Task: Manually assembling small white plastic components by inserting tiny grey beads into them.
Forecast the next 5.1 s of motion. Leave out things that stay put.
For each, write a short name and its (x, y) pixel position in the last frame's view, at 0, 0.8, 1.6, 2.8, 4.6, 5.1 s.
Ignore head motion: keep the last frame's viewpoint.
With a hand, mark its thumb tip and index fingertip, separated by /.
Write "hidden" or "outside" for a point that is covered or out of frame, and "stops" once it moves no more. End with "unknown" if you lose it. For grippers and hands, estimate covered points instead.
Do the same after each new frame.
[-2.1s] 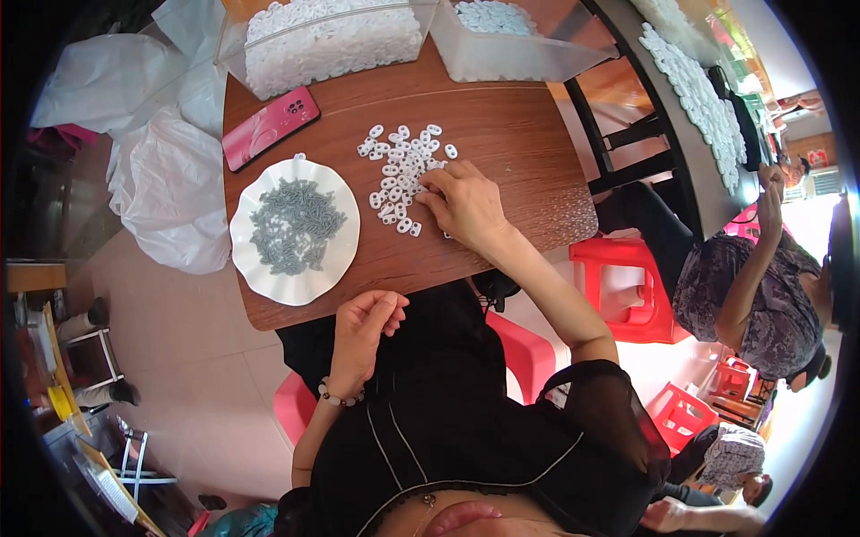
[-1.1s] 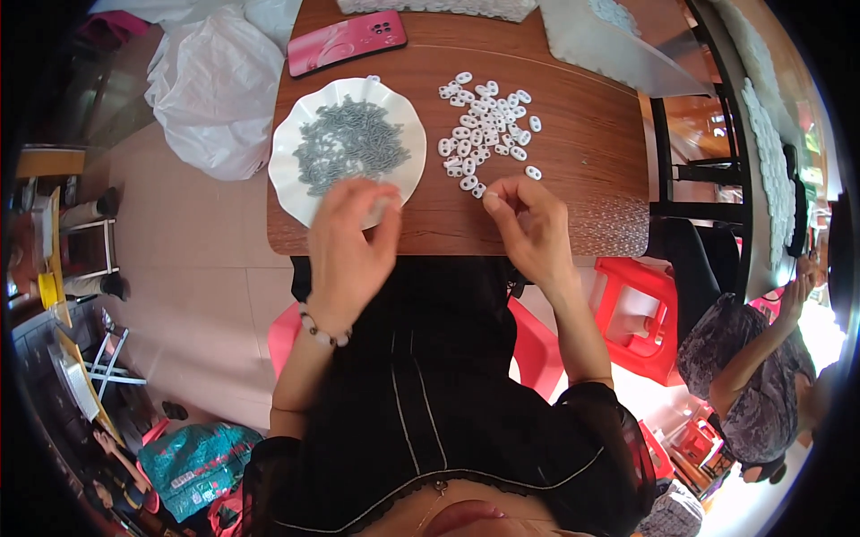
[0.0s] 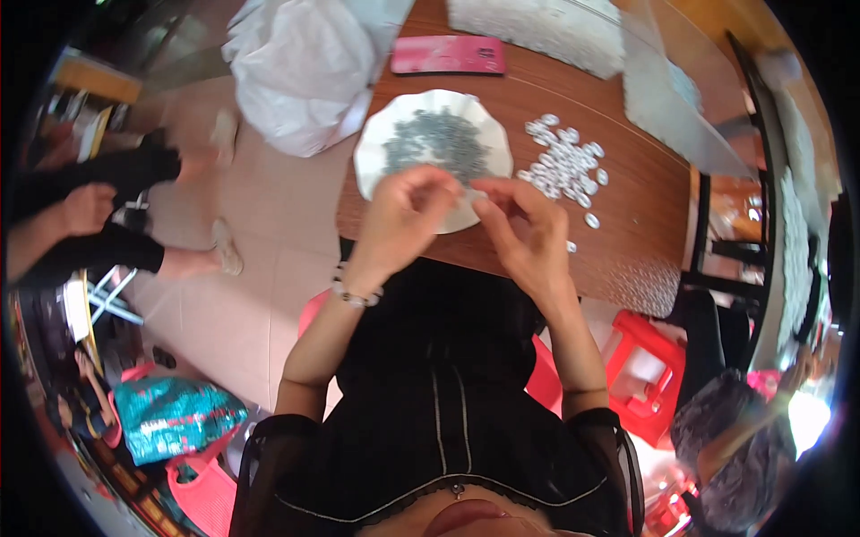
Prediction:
small white plastic insert: (473, 195) (504, 244) (521, 247) (530, 274) stops
left hand: (450, 187)/(456, 191) (498, 244)/(501, 249) (511, 245)/(516, 245) (517, 269)/(514, 273) (513, 259)/(514, 271) (510, 267)/(513, 269)
right hand: (479, 204)/(477, 189) (511, 251)/(511, 245) (523, 254)/(526, 249) (538, 276)/(533, 280) stops

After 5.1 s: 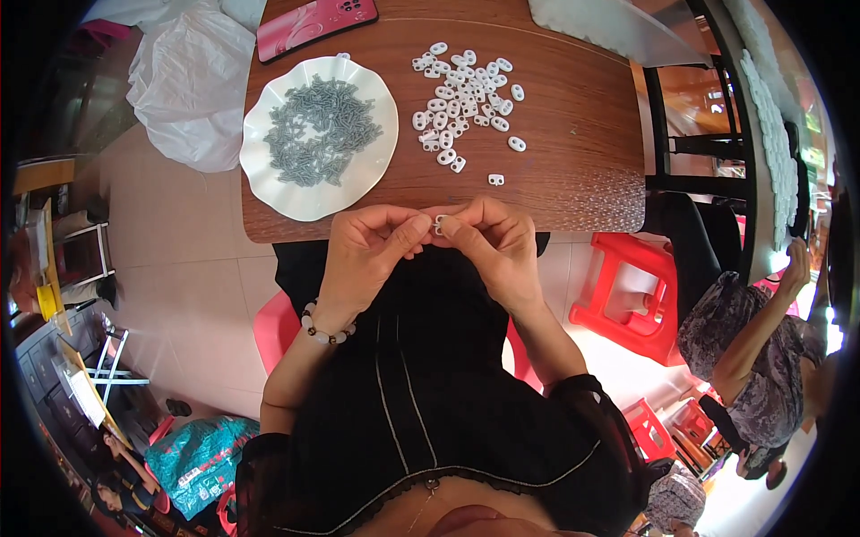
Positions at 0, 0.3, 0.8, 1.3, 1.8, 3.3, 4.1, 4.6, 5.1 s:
small white plastic insert: (439, 224) (438, 225) (448, 220) (510, 216) (501, 204) (470, 214) (469, 254) stops
white oval two-hole plastic shell: (446, 157) (446, 157) (446, 157) (447, 156) (460, 180) (448, 209) (460, 244) (460, 250) (461, 253)
tiny grey spring: (433, 226) (431, 226) (441, 221) (500, 215) (492, 204) (461, 213) hidden hidden hidden
left hand: (422, 222)/(431, 222) (421, 224)/(430, 223) (431, 223)/(440, 220) (447, 166)/(445, 147) (452, 178)/(452, 177) (435, 206)/(448, 205) (449, 238)/(457, 235) (448, 243)/(461, 252) (448, 248)/(466, 255)
right hand: (452, 221)/(445, 231) (450, 222)/(445, 231) (460, 219)/(454, 227) (519, 213)/(515, 223) (511, 201)/(505, 211) (482, 212)/(477, 221) (471, 256)/(449, 212) (469, 264)/(444, 227) (470, 267)/(445, 232)

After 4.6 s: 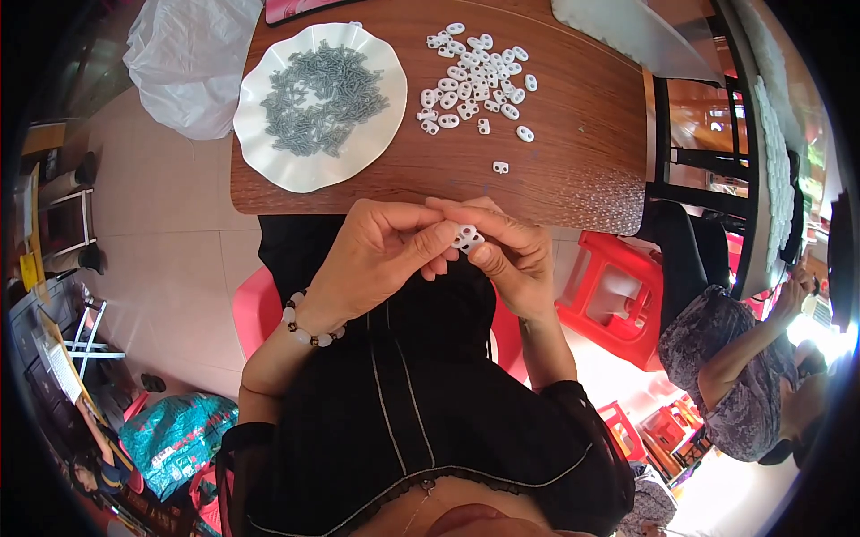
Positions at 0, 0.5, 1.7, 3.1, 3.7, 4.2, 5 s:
small white plastic insert: (474, 243) (472, 247) (472, 269) (470, 202) (465, 194) hidden hidden
white oval two-hole plastic shell: (464, 236) (464, 240) (467, 264) (470, 196) (472, 191) hidden hidden
left hand: (452, 228)/(464, 238) (453, 232)/(469, 242) (463, 262)/(467, 271) (449, 193)/(466, 201) (448, 186)/(464, 200) (434, 201)/(451, 203) (431, 203)/(447, 213)
right hand: (472, 252)/(449, 210) (474, 255)/(450, 215) (462, 278)/(448, 239) (499, 205)/(463, 172) (476, 181)/(459, 174) outside (490, 136)/(497, 125)

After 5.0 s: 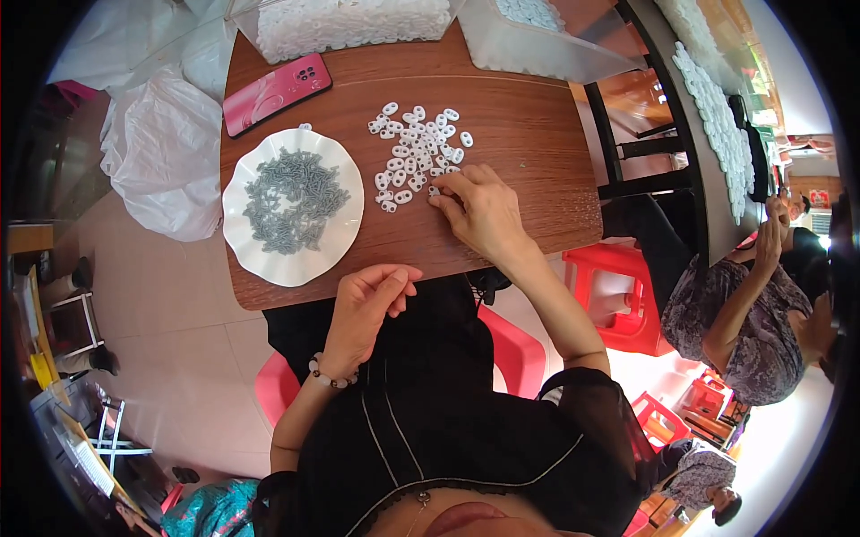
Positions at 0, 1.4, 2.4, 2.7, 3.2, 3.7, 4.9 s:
small white plastic insert: (434, 192) (417, 254) (378, 253) (385, 255) (387, 234) (346, 247) (430, 249)
tiny grey spring: hidden hidden hidden hidden hidden (343, 247) (413, 259)
left hand: (404, 272)/(419, 276) (305, 211)/(301, 209) (308, 202)/(305, 197) (328, 168)/(325, 165) (310, 168)/(308, 169) (344, 243)/(357, 254) (405, 260)/(412, 262)
right hand: (441, 198)/(445, 187) (419, 256)/(423, 252) (383, 257)/(386, 252) (389, 259)/(392, 254) (390, 237)/(392, 232) (362, 244)/(349, 233) (432, 261)/(427, 240)

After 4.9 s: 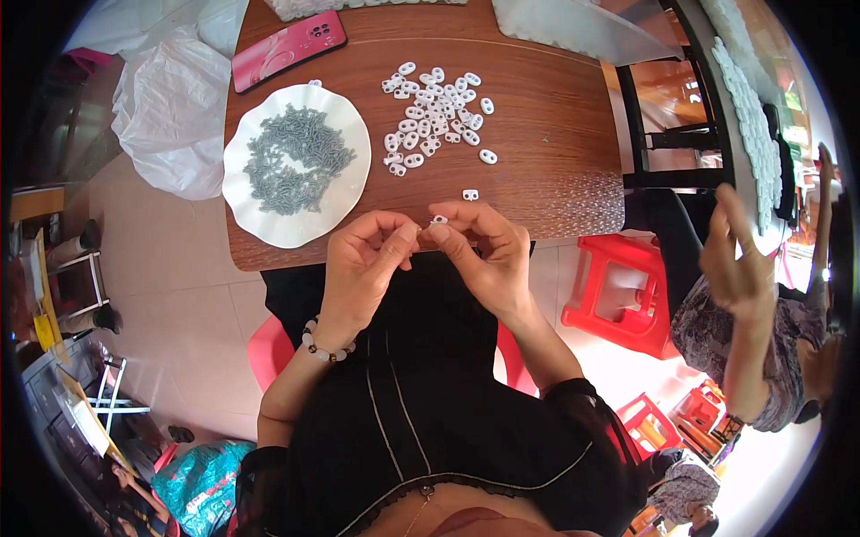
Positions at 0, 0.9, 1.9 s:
small white plastic insert: (439, 220) (436, 238) (433, 254)
tiny grey spring: (421, 230) hidden (427, 254)
left hand: (411, 230)/(419, 232) (420, 242)/(424, 244) (420, 256)/(422, 254)
right hand: (441, 233)/(437, 210) (441, 248)/(438, 230) (442, 253)/(439, 252)

